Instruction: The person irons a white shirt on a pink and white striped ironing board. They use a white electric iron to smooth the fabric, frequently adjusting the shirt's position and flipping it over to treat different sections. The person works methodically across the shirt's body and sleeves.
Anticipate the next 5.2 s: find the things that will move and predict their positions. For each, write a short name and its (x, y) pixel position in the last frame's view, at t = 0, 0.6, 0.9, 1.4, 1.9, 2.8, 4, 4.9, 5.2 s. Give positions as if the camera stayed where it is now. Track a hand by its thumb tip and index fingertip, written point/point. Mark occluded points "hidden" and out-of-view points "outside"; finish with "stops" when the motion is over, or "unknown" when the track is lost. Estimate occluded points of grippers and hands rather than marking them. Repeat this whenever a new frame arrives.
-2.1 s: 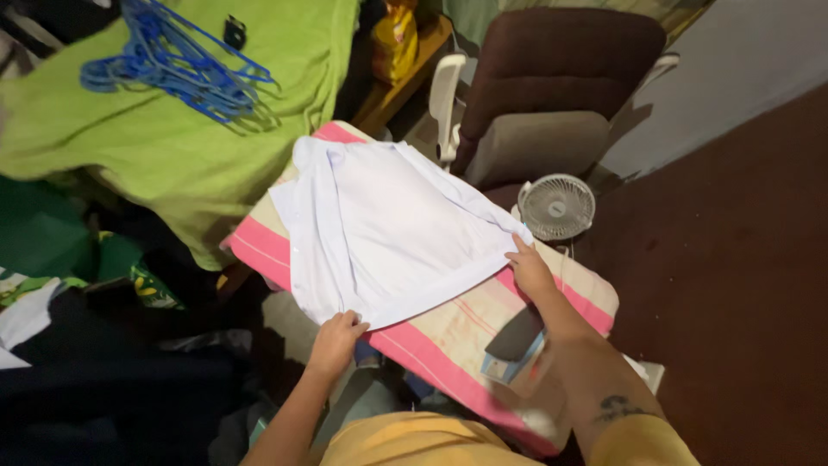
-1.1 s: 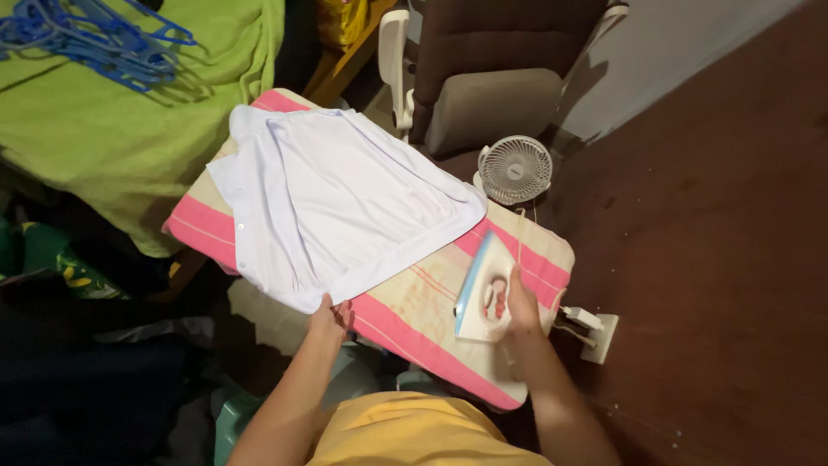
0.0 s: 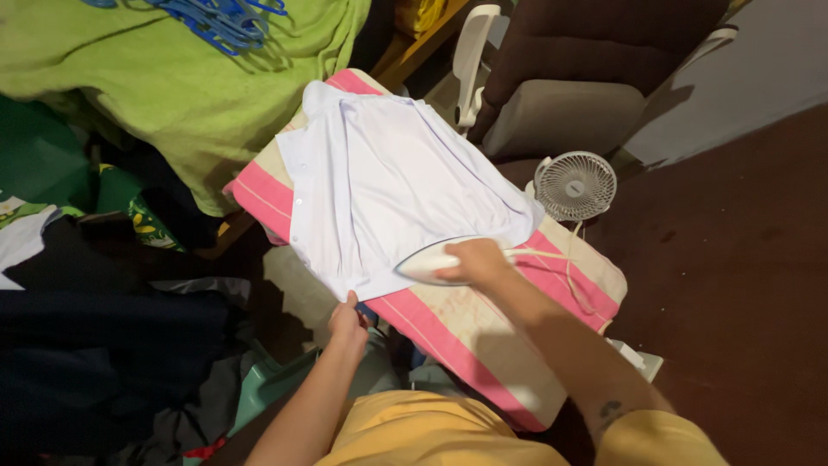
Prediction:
white and blue electric iron: (446, 263) (428, 273) (492, 254) (441, 270) (521, 280) (583, 292) (543, 285) (472, 266) (499, 273)
left hand: (351, 291)/(350, 307) (351, 292)/(350, 306) (352, 294)/(351, 306) (351, 295)/(350, 307) (305, 271)/(313, 274) (505, 247)/(505, 241) (401, 251)/(404, 258) (379, 242)/(379, 253) (376, 242)/(374, 251)
right hand: (437, 276)/(447, 257) (419, 290)/(432, 271) (479, 259)/(496, 242) (429, 284)/(444, 267) (519, 261)/(536, 270) (591, 274)/(595, 292) (535, 283)/(554, 285) (453, 269)/(473, 260) (488, 277)/(507, 269)

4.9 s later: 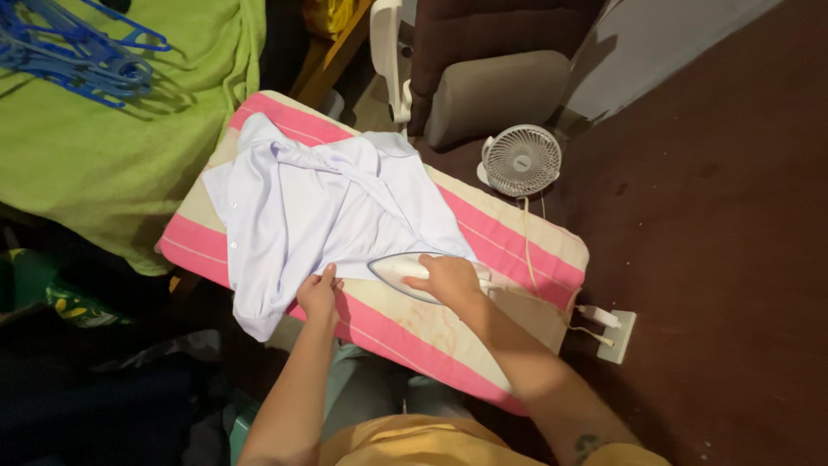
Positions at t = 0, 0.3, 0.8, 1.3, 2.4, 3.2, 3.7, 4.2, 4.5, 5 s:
white shirt: (330, 217) (325, 216) (326, 218) (326, 218) (343, 209) (359, 218) (367, 227) (373, 226) (363, 230) (341, 229)
white and blue electric iron: (422, 276) (451, 277) (405, 277) (418, 278) (551, 294) (557, 283) (550, 282) (465, 293) (410, 292) (353, 310)
left hand: (331, 266)/(333, 277) (324, 268)/(325, 278) (317, 268)/(322, 276) (315, 268)/(321, 272) (459, 286)/(456, 279) (436, 288)/(433, 278) (468, 258)/(467, 254) (304, 297)/(265, 288) (295, 297)/(286, 300) (279, 296)/(276, 298)
right hand: (405, 283)/(424, 268) (442, 282)/(460, 268) (391, 280)/(411, 265) (403, 281)/(422, 266) (566, 277)/(562, 294) (571, 267)/(575, 277) (561, 264)/(569, 276) (463, 290)/(482, 279) (404, 304)/(418, 282) (341, 328)/(357, 307)

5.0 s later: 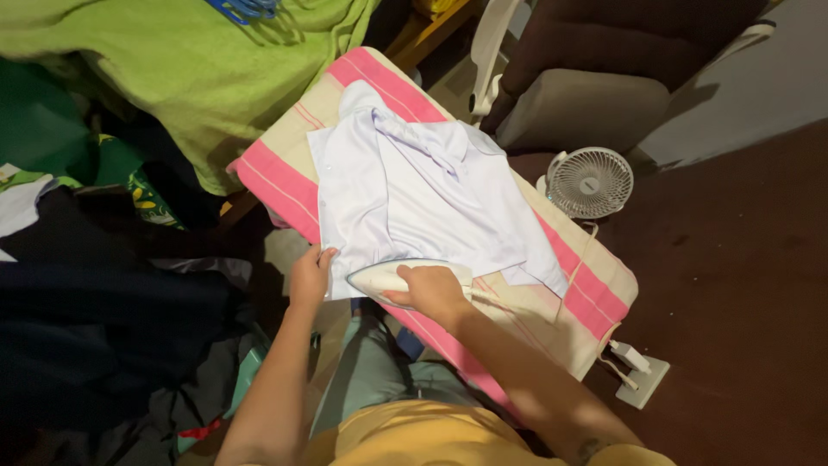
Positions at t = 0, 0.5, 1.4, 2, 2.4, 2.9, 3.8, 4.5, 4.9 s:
white shirt: (420, 201) (420, 198) (429, 202) (430, 205) (432, 215) (438, 205) (438, 203) (415, 193) (422, 196)
white and blue electric iron: (404, 282) (416, 284) (430, 291) (425, 296) (509, 320) (555, 332) (581, 327) (549, 301) (543, 306)
left hand: (334, 250)/(329, 251) (334, 248)/(329, 250) (330, 246)/(326, 249) (331, 249)/(325, 252) (329, 251)/(319, 256) (357, 241)/(360, 247) (301, 207)/(305, 189) (418, 243)/(420, 248) (404, 235)/(407, 231)
right hand: (390, 297)/(407, 281) (398, 299)/(415, 281) (413, 305)/(431, 288) (410, 306)/(429, 291) (503, 310)/(521, 313) (578, 307)/(567, 327) (611, 309)/(597, 325) (585, 287)/(564, 302) (603, 293)/(600, 294)

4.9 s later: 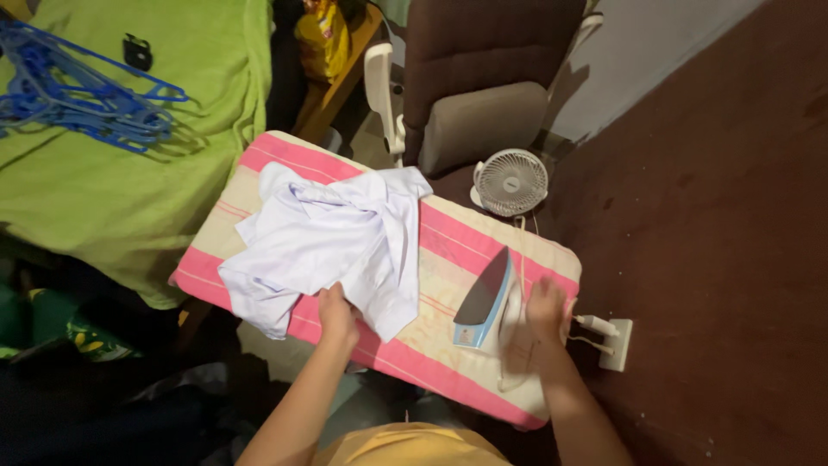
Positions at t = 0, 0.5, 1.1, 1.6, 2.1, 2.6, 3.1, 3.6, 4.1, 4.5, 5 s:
white shirt: (334, 246) (313, 261) (309, 226) (328, 179) (294, 146) (330, 239) (333, 232) (333, 229) (335, 227) (338, 238) (345, 241)
left hand: (339, 284)/(341, 279) (307, 326)/(310, 311) (197, 298)/(199, 279) (191, 154)/(186, 144) (205, 231)/(170, 209) (322, 334)/(293, 331) (292, 274)/(303, 272) (264, 285)/(279, 272) (313, 303)/(297, 294) (333, 330)/(314, 323) (310, 301)/(307, 314)
right hand: (536, 276)/(537, 277) (371, 238)/(368, 247) (433, 126)/(432, 129) (372, 31)/(377, 36) (429, 101)/(424, 105) (422, 228)/(429, 214) (378, 252)/(374, 254) (387, 201)/(388, 189) (419, 233)/(435, 237) (432, 238)/(441, 240) (436, 255)/(438, 233)

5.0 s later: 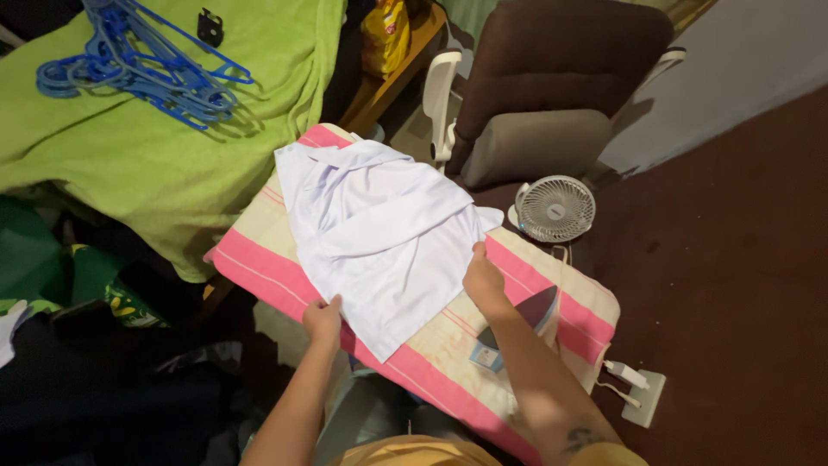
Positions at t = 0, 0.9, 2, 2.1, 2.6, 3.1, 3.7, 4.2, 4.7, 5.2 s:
white shirt: (382, 239) (375, 225) (373, 225) (375, 227) (375, 226) (375, 222) (378, 217) (379, 211) (383, 213) (384, 217)
white and blue electric iron: (520, 331) (516, 322) (413, 286) (415, 279) (415, 284) (417, 285) (400, 280) (376, 280) (383, 278) (396, 275)
left hand: (339, 295)/(334, 307) (353, 302)/(347, 301) (357, 310)/(354, 305) (359, 310)/(356, 305) (351, 300)/(350, 300) (341, 272)/(334, 277) (335, 273)/(335, 272) (323, 273)/(327, 279) stops
right hand: (472, 267)/(477, 244) (531, 311)/(526, 315) (411, 270)/(429, 266) (413, 263)/(431, 260) (412, 271)/(429, 268) (414, 277)/(432, 271) (396, 278)/(409, 266) (375, 282)/(386, 265) (381, 277)/(390, 260) (392, 275)/(403, 260)

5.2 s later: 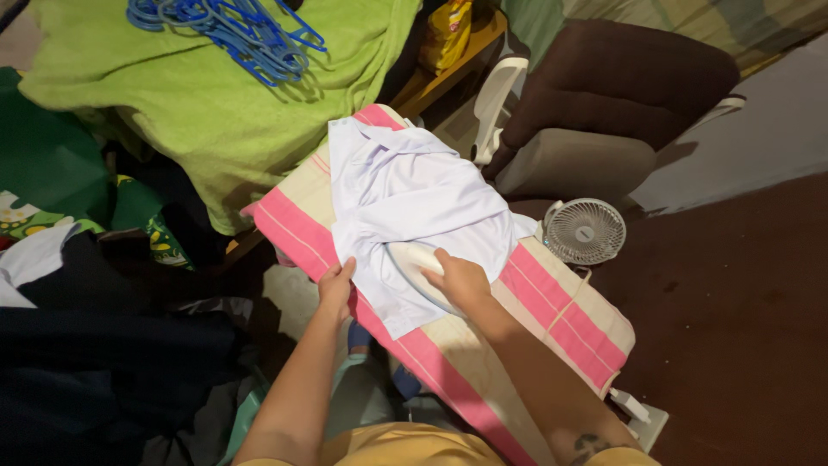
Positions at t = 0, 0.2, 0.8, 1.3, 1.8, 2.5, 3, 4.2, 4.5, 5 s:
white and blue electric iron: (428, 274) (423, 282) (430, 283) (431, 298) (422, 312) (451, 282) (452, 275) (423, 282) (430, 268) (454, 272)
left hand: (352, 261)/(355, 264) (352, 257)/(354, 267) (350, 260)/(353, 261) (383, 306)/(369, 318) (382, 306)/(368, 318) (380, 309)/(366, 319) (380, 313)/(370, 314) (389, 213)/(384, 214) (389, 213)/(384, 213) (429, 213)/(430, 213)
right hand: (424, 274)/(436, 261) (422, 286)/(432, 271) (432, 283)/(443, 271) (430, 297)/(445, 287) (418, 306)/(436, 302) (450, 267)/(471, 269) (452, 261)/(471, 261) (417, 270)/(433, 267) (424, 254)/(439, 256) (455, 257)/(470, 261)

